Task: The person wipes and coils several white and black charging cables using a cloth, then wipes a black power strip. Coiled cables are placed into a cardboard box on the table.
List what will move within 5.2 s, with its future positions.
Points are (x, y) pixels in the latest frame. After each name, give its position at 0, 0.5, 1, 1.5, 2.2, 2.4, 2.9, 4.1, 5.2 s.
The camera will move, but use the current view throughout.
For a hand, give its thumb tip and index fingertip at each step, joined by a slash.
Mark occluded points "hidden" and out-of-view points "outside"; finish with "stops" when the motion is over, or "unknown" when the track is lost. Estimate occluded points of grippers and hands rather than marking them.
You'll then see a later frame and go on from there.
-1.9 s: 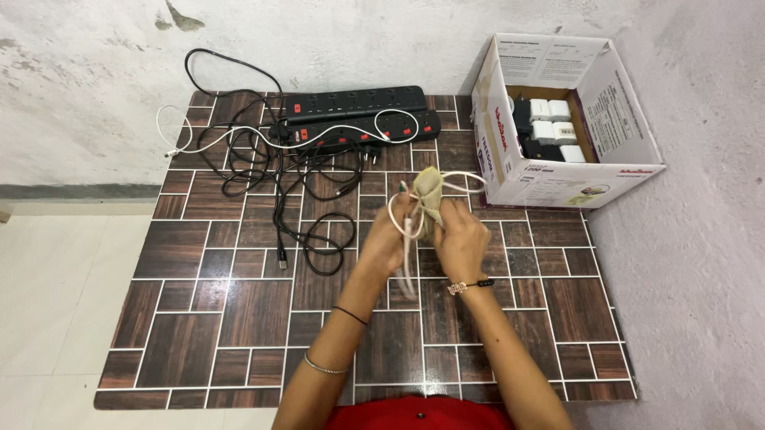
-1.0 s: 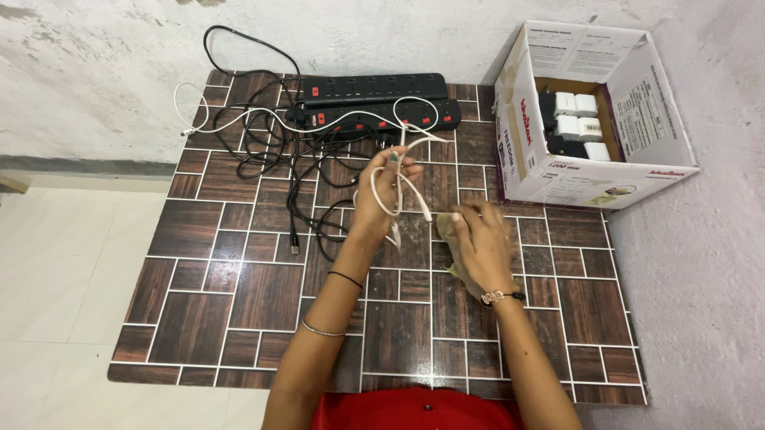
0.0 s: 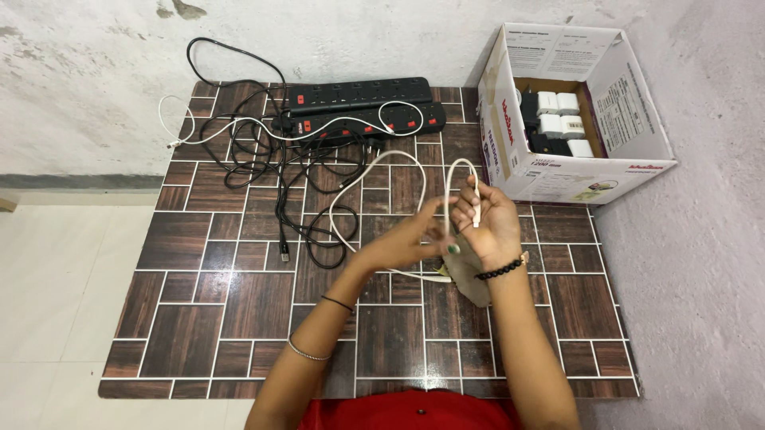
thick white charging cable: (421, 197) (432, 198) (402, 226) (458, 208) (436, 208) (457, 187) (424, 208) (458, 201) (442, 223)
left hand: (445, 240)/(453, 203) (435, 232)/(434, 229) (421, 194)/(415, 192) (440, 228)/(446, 222) (408, 199)/(422, 182) (419, 222)/(432, 212) (415, 196)/(406, 190) (440, 189)/(444, 188) (438, 197)/(451, 188)
right hand: (479, 184)/(472, 183) (511, 168)/(512, 146) (451, 211)/(433, 210) (511, 168)/(508, 151) (460, 188)/(442, 190) (496, 163)/(488, 149) (438, 211)/(425, 222) (487, 185)/(467, 189) (454, 209)/(445, 221)

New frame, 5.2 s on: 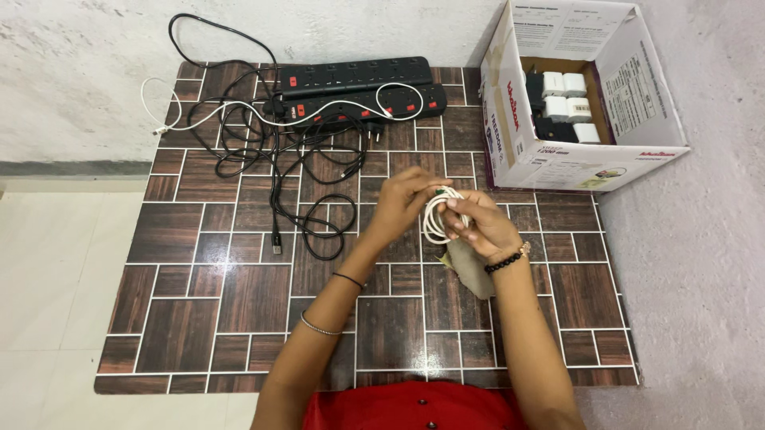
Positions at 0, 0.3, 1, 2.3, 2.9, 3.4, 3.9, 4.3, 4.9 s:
thick white charging cable: (440, 214) (449, 210) (446, 221) (438, 199) (429, 200) (424, 192) (408, 195) (413, 200) (418, 200)
left hand: (435, 187)/(449, 177) (447, 221)/(455, 178) (445, 190)/(447, 184) (411, 192)/(421, 167) (411, 194)/(417, 164) (408, 185)/(412, 161) (398, 195)/(402, 178) (406, 188)/(415, 174) (411, 185)/(411, 184)
right hand: (452, 200)/(443, 212) (458, 198)/(450, 208) (447, 200)/(435, 216) (468, 191)/(461, 182) (443, 200)/(438, 171) (435, 195)/(438, 186) (505, 179)/(513, 168) (445, 200)/(436, 185) (415, 209)/(411, 193)

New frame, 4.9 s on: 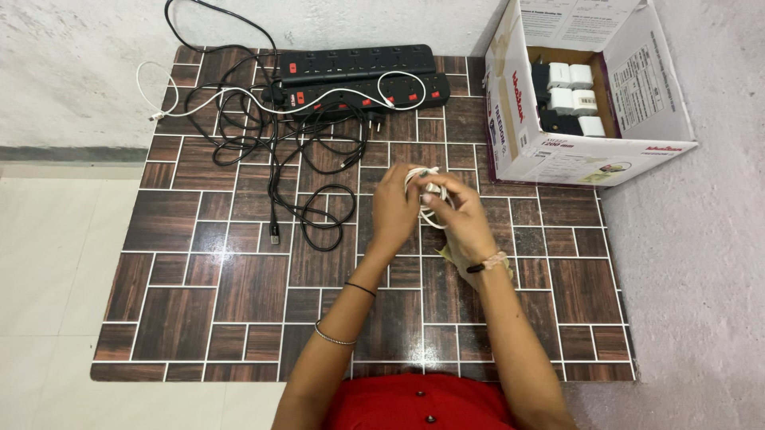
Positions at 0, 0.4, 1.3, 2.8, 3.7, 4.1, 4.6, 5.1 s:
thick white charging cable: (426, 191) (425, 197) (430, 197) (609, 80) (604, 131) (596, 132) (591, 149) (591, 149)
left hand: (418, 176)/(419, 175) (411, 183)/(412, 176) (427, 195)/(433, 174) (600, 53)/(600, 49) (563, 119)/(569, 123) (552, 121)/(555, 127) (577, 98)/(585, 90) (541, 109)/(565, 56)
right hand: (422, 201)/(418, 184) (482, 162)/(482, 157) (444, 178)/(448, 160) (625, 77)/(637, 58) (618, 115)/(603, 111) (615, 113)/(592, 112) (602, 94)/(602, 82) (555, 100)/(561, 70)

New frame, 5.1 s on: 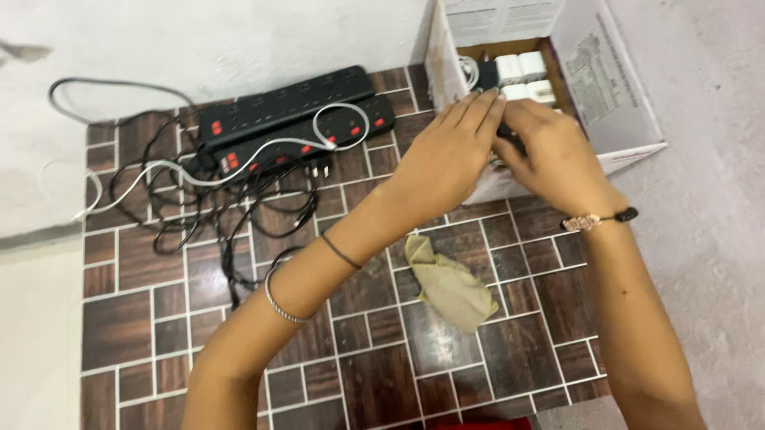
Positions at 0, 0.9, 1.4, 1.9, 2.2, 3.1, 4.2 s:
thin white charging cable: (215, 183) (239, 173) (294, 141) (318, 252) (307, 261) (319, 319) (311, 327)
beige cloth: (451, 287) (451, 287) (451, 287) (453, 290) (449, 282) (428, 235) (427, 264)
left hand: (483, 154)/(498, 97) (321, 176)/(320, 138) (279, 165)/(281, 160) (342, 293)/(337, 281) (378, 235)/(374, 222) (413, 257)/(421, 242) (408, 267)/(413, 245)
right hand: (496, 144)/(497, 112) (338, 152)/(329, 140) (424, 170)/(423, 155) (418, 256)/(415, 234) (431, 335)/(417, 285) (425, 241)/(426, 225) (438, 236)/(411, 257)

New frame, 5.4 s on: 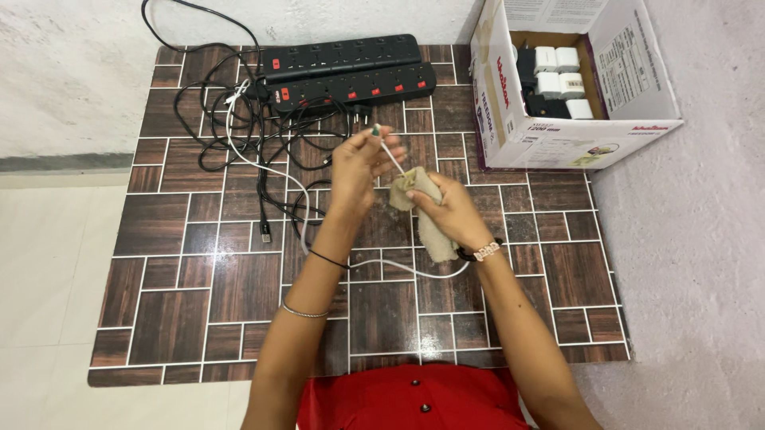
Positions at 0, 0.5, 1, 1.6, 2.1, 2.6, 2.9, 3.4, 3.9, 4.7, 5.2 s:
thin white charging cable: (353, 265) (340, 151) (324, 130) (361, 154) (352, 154) (367, 148) (364, 144) (406, 204) (352, 150) (415, 203) (409, 206)
beige cloth: (426, 213) (478, 229) (377, 160) (448, 192) (432, 197) (439, 217) (492, 220) (437, 214) (479, 218) (445, 226) (457, 212)
left hand: (377, 135)/(390, 132) (162, 83)/(166, 74) (342, 128)/(357, 124) (172, 82)/(182, 75) (416, 169)/(428, 148) (337, 116)/(341, 102) (226, 97)/(220, 82) (427, 173)/(442, 182) (309, 118)/(334, 120) (421, 202)/(421, 195) (409, 195)/(414, 191)
right hand: (409, 196)/(411, 195) (470, 215)/(471, 206) (379, 172)/(403, 114) (453, 180)/(452, 163) (437, 187)/(438, 174) (439, 196)/(437, 183) (491, 195)/(494, 176) (439, 193)/(439, 177) (473, 199)/(480, 178) (439, 205)/(435, 189) (454, 184)/(461, 169)

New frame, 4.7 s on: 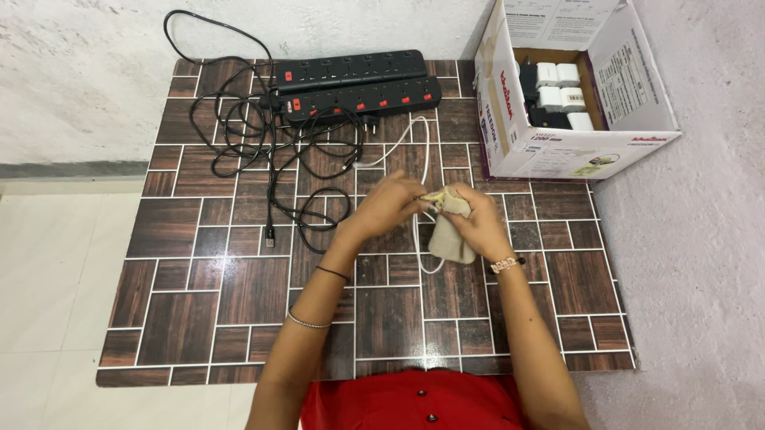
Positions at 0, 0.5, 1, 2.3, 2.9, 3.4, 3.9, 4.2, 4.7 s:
thin white charging cable: (418, 209) (413, 212) (401, 206) (329, 229) (396, 192) (428, 208) (448, 189) (450, 159) (439, 182)
beige cloth: (451, 225) (463, 214) (509, 252) stops
left hand: (425, 209)/(425, 202) (413, 201)/(418, 197) (396, 193)/(401, 187) (409, 219)/(418, 217) (389, 203)/(415, 176) (408, 211)/(423, 207) (435, 205)/(437, 200) (441, 203)/(439, 198) (430, 192)/(437, 182)
right hand: (442, 212)/(438, 196) (457, 192)/(464, 177) (446, 206)/(449, 189) (459, 181)/(451, 167) (510, 168)/(499, 159) (467, 178)/(456, 169) (485, 167)/(473, 161) (464, 165)/(458, 159) (466, 175)/(451, 170)

